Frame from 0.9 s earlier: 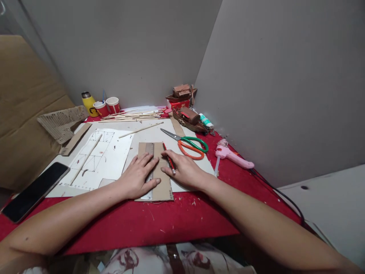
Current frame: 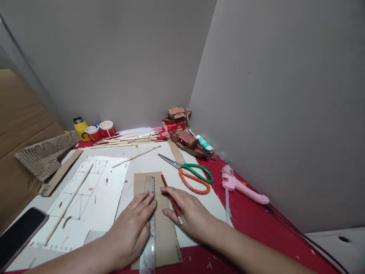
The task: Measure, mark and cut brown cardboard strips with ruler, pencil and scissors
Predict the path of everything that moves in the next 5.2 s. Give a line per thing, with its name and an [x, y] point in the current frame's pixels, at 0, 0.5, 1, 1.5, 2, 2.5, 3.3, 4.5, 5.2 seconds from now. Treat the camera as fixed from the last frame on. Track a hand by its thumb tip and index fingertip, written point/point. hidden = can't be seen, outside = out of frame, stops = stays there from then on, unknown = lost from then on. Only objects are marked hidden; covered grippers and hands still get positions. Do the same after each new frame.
red and black pencil: [171, 198] [172, 200] [172, 204] [175, 189] [162, 177] [164, 179] stops
left hand: [144, 223]/[159, 204] [146, 226]/[158, 204] [151, 228]/[159, 205] [157, 234]/[158, 205] [160, 237]/[155, 201] [156, 243]/[156, 201] [154, 233]/[157, 199] [153, 235]/[151, 193] [151, 224]/[150, 185]
right hand: [166, 210]/[159, 192] [165, 211]/[160, 193] [166, 214]/[160, 198] [168, 198]/[163, 183] [160, 192]/[153, 174] [161, 195]/[154, 177] stops

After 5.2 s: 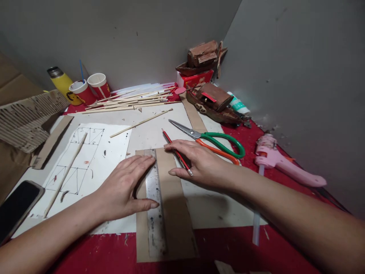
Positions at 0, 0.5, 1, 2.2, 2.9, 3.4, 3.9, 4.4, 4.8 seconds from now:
red and black pencil: [177, 153] [196, 142] [205, 144] [197, 157] [195, 162] [193, 170] [197, 166] stops
right hand: [171, 170]/[163, 151] [184, 147]/[176, 136] [179, 152]/[184, 152] [165, 170]/[171, 168] [166, 170]/[169, 175] [167, 175]/[169, 182] [168, 171]/[171, 178] stops

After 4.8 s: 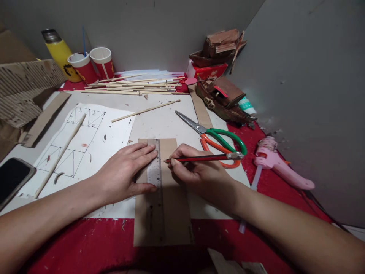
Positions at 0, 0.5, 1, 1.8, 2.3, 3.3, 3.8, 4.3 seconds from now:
clear plastic ruler: [156, 187] [150, 189] [141, 192] stops
red and black pencil: [204, 158] [209, 149] [201, 150] [203, 150] [238, 147] [192, 163] [193, 165] [189, 165]
left hand: [154, 189]/[157, 152] [150, 188]/[153, 153] [143, 186]/[146, 151] [141, 188]/[146, 153] [141, 187]/[147, 156] [142, 190]/[147, 154] stops
right hand: [172, 162]/[174, 168] [172, 160]/[178, 161] [167, 162]/[171, 161] [168, 162]/[172, 161] [177, 157]/[184, 158] [154, 165]/[161, 164] [157, 165]/[160, 164] [156, 164]/[156, 165]

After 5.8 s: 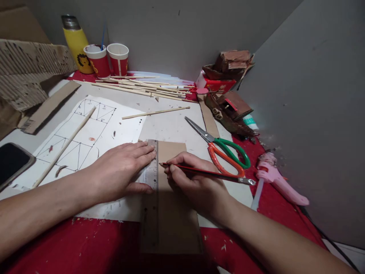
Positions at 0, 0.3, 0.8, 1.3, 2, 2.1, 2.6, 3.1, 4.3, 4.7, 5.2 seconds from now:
clear plastic ruler: [151, 193] [151, 193] [151, 194] [150, 193] [160, 196] [166, 197] [169, 197] stops
red and black pencil: [206, 173] [205, 171] [206, 174] [265, 161] [245, 173] [243, 175] [247, 170] [248, 170] [231, 174] [226, 175] [224, 175]
wide brown cardboard rectangle: [169, 196] [169, 196] [169, 196] [169, 196] [160, 196] [154, 197] [151, 196] stops
left hand: [151, 191]/[156, 155] [151, 191]/[157, 156] [150, 191]/[156, 155] [150, 190]/[155, 153] [161, 195]/[164, 156] [166, 196]/[169, 156] [167, 194]/[172, 155] stops
right hand: [171, 167]/[168, 169] [170, 166]/[167, 169] [172, 167]/[169, 171] [203, 151]/[203, 154] [211, 167]/[203, 169] [211, 167]/[201, 169] [220, 163]/[211, 169] [217, 162]/[207, 164] [194, 170]/[193, 171] [191, 170]/[190, 172] [189, 169]/[188, 172]

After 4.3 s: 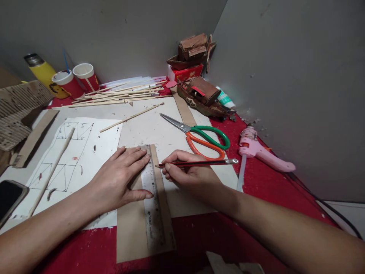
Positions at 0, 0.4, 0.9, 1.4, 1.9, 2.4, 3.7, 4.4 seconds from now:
clear plastic ruler: [151, 194] [150, 195] [150, 194] [151, 194] [151, 194] [151, 194] [149, 195] [139, 193]
red and black pencil: [197, 164] [194, 165] [194, 165] [195, 166] [195, 169] [196, 171] [158, 177] [178, 205]
left hand: [150, 195]/[150, 156] [150, 195]/[151, 156] [151, 195]/[150, 157] [150, 194]/[150, 156] [150, 194]/[150, 156] [149, 195]/[150, 157] [144, 177]/[141, 146] [118, 144]/[116, 139]
right hand: [165, 167]/[165, 168] [164, 168]/[163, 169] [164, 167]/[163, 170] [165, 168]/[165, 172] [165, 169]/[165, 173] [166, 169]/[164, 173] [154, 221]/[141, 184] [157, 210]/[148, 175]

